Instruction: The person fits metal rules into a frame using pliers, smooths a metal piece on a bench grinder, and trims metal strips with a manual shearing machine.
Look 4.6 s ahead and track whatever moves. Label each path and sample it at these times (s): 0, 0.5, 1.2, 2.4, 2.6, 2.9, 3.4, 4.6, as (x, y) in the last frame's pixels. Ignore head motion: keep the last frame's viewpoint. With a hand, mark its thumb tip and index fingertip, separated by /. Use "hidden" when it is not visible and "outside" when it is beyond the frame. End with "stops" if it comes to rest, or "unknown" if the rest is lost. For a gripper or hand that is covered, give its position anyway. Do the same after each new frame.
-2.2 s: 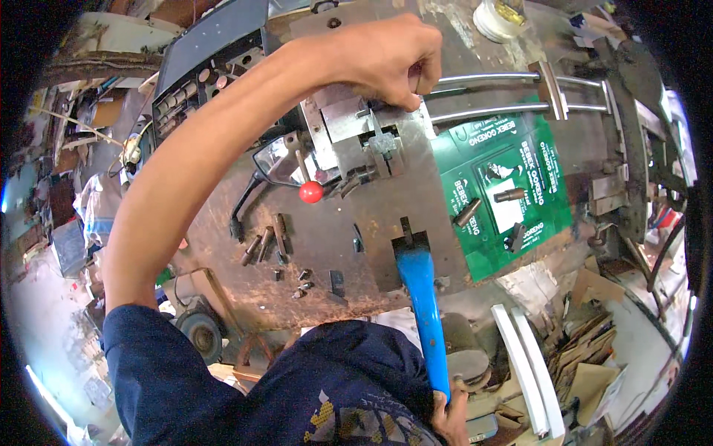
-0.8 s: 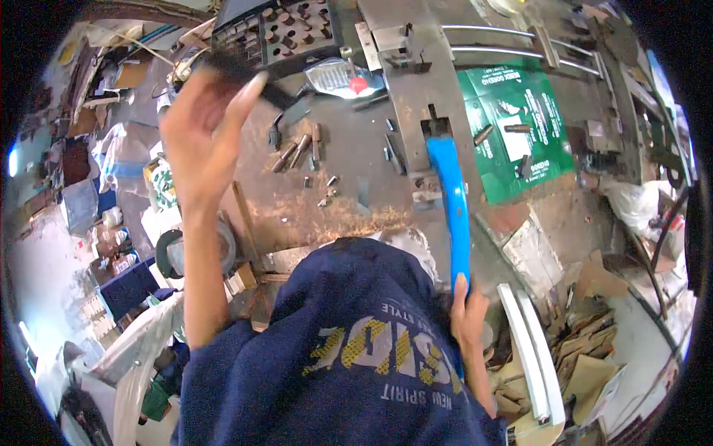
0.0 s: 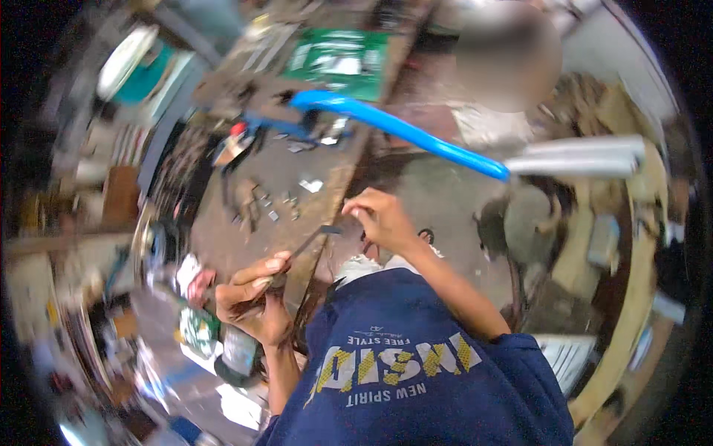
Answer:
dark flat steel rule strip: (303, 245) (457, 289) (492, 346) (518, 358) (516, 360) (515, 358) (516, 358) (514, 349)
left hand: (276, 277)/(254, 288) (447, 291)/(447, 291) (489, 347)/(492, 338) (518, 350)/(522, 358) (516, 352)/(519, 359) (517, 351)/(520, 357) (518, 352)/(520, 357) (517, 344)/(520, 348)
right hand: (356, 212)/(349, 202) (481, 369)/(482, 367) (497, 389)/(496, 391) (500, 398)/(499, 400) (500, 401)/(497, 401) (500, 400)/(500, 402) (499, 400)/(498, 402) (498, 391)/(499, 398)

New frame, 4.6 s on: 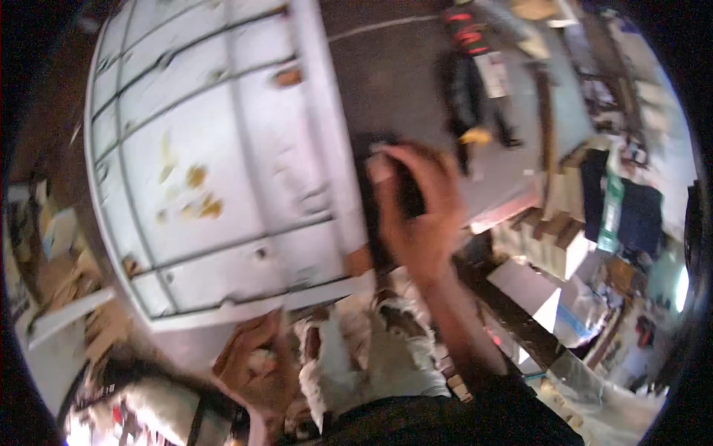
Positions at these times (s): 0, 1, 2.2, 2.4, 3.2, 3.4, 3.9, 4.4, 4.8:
dark flat steel rule strip: (285, 312) (200, 342) (391, 330) (382, 330) (303, 305) (302, 313) (297, 416) outside hidden
red-handled pliers: (485, 61) (555, 97) (449, 297) (441, 293) (521, 126) stops
left hand: (276, 330)/(270, 320) (215, 372)/(197, 358) (381, 354)/(374, 333) (390, 350)/(368, 340) (296, 316)/(286, 280) (297, 325)/(289, 285) (271, 427)/(292, 406) outside unknown
right hand: (383, 173)/(397, 147) (571, 162)/(589, 144) (476, 321)/(463, 305) (472, 332)/(450, 306) (454, 134)/(467, 106) (411, 141)/(422, 116) (409, 151)/(411, 140) (408, 149)/(413, 127) (424, 162)/(424, 150)

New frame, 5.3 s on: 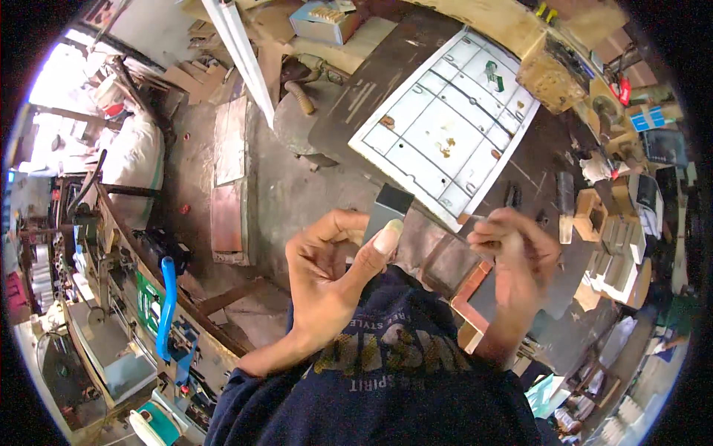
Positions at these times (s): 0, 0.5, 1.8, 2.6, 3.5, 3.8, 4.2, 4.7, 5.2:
dark flat steel rule strip: (384, 220) (366, 250) (312, 244) (125, 202) (95, 180) (89, 237) (93, 235) (90, 247) (89, 245)
rusty curved shear lever: hidden hidden hidden hidden (100, 185) (100, 185) (100, 187) (73, 198) (79, 190)
small thin metal scriber: (477, 217) (406, 261) hidden (111, 161) hidden hidden hidden hidden hidden
left hand: (391, 239)/(388, 231) (376, 269)/(368, 255) (315, 260)/(305, 252) (124, 198)/(128, 192) (94, 183)/(95, 184) (88, 239)/(88, 240) (92, 238)/(92, 238) (89, 249)/(90, 249) (91, 248)/(88, 245)
right hand: (507, 231)/(491, 214) (424, 291)/(421, 276) (427, 237)/(413, 217) (124, 177)/(108, 176) (104, 136)/(99, 140) (116, 151)/(115, 153) (100, 177)/(105, 171) (59, 187)/(58, 175) (62, 180)/(62, 175)

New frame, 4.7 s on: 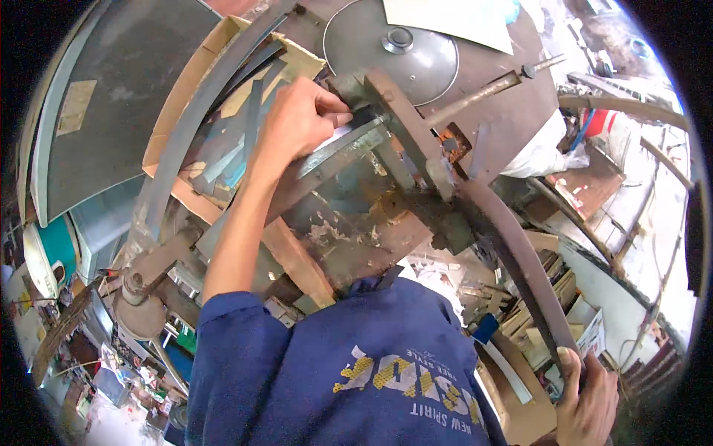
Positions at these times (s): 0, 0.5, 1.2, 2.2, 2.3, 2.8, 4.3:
dark flat steel rule strip: (348, 125) (355, 134) (358, 138) (366, 144) (345, 134) (365, 136) (317, 164)
rusty curved shear lever: (524, 262) (513, 276) (515, 295) (475, 294) (463, 285) (470, 288) (460, 258)
left hand: (342, 120)/(343, 108) (338, 149)/(356, 125) (334, 157)/(359, 127) (334, 159)/(358, 136) (329, 150)/(343, 131) (345, 151)/(354, 137) (316, 166)/(317, 144)
right hand: (562, 356)/(580, 360) (547, 372)/(556, 367) (546, 374)/(546, 384) (501, 350)/(504, 336) (494, 331)/(498, 319) (497, 323)/(500, 313) (471, 192)/(469, 193)

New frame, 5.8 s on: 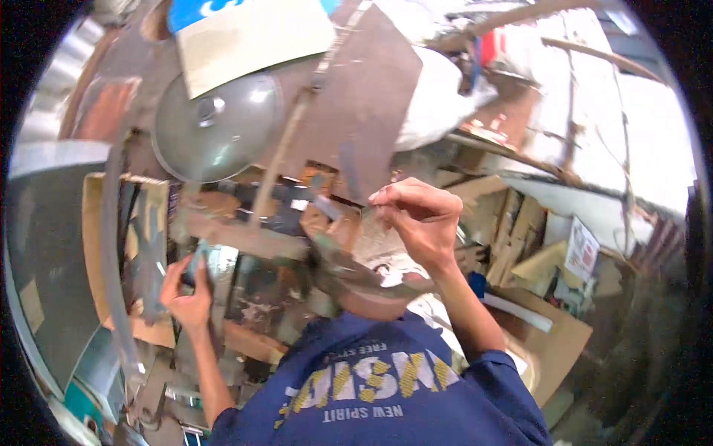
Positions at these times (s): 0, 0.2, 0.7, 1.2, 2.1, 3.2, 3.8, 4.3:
dark flat steel rule strip: (195, 265) (191, 259) (175, 276) (478, 322) outside outside stops
small bent steel rule piece: (377, 205) (431, 251) (476, 274) (528, 366) outside outside outside outside
left hand: (198, 263)/(190, 256) (198, 255)/(190, 250) (180, 261)/(173, 255) (521, 366)/(538, 364) outside outside outside outside
right hand: (375, 211)/(377, 198) (424, 246)/(434, 232) (479, 287)/(478, 278) (524, 369)/(534, 365) outside outside outside outside

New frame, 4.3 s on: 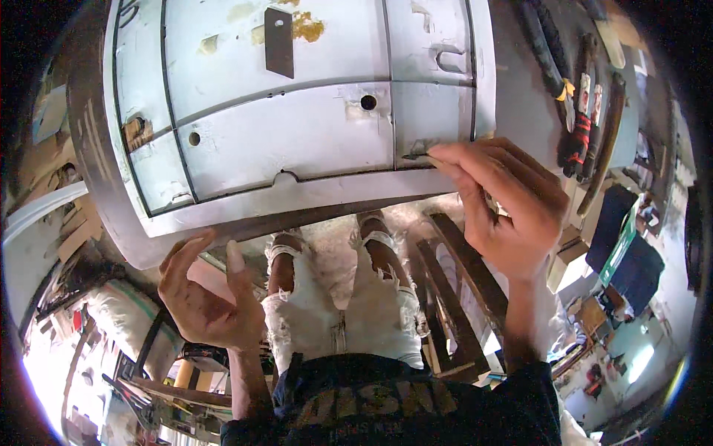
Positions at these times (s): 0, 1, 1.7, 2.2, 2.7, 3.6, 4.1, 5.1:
small bent steel rule piece: (417, 156) (409, 163) (399, 157) (396, 159) (354, 159) (396, 149) (402, 155) (426, 149)
wooden mallet block with taped grip: (602, 28) (602, 28) (602, 28) (602, 28) outside (584, 104) (448, 208) (535, 333)
left hand: (235, 245)/(198, 241) (390, 183)/(393, 105) (378, 168)/(396, 115) (371, 171)/(390, 100) (340, 172)/(346, 105) (381, 164)/(401, 88) (380, 162)/(409, 76) (208, 214)/(123, 159)
right hand: (460, 161)/(444, 144) (461, 174)/(445, 160) (619, 110)/(624, 95) (617, 88)/(622, 74) outside (556, 164)/(610, 135) (424, 274)/(490, 236) (396, 280)/(470, 250)

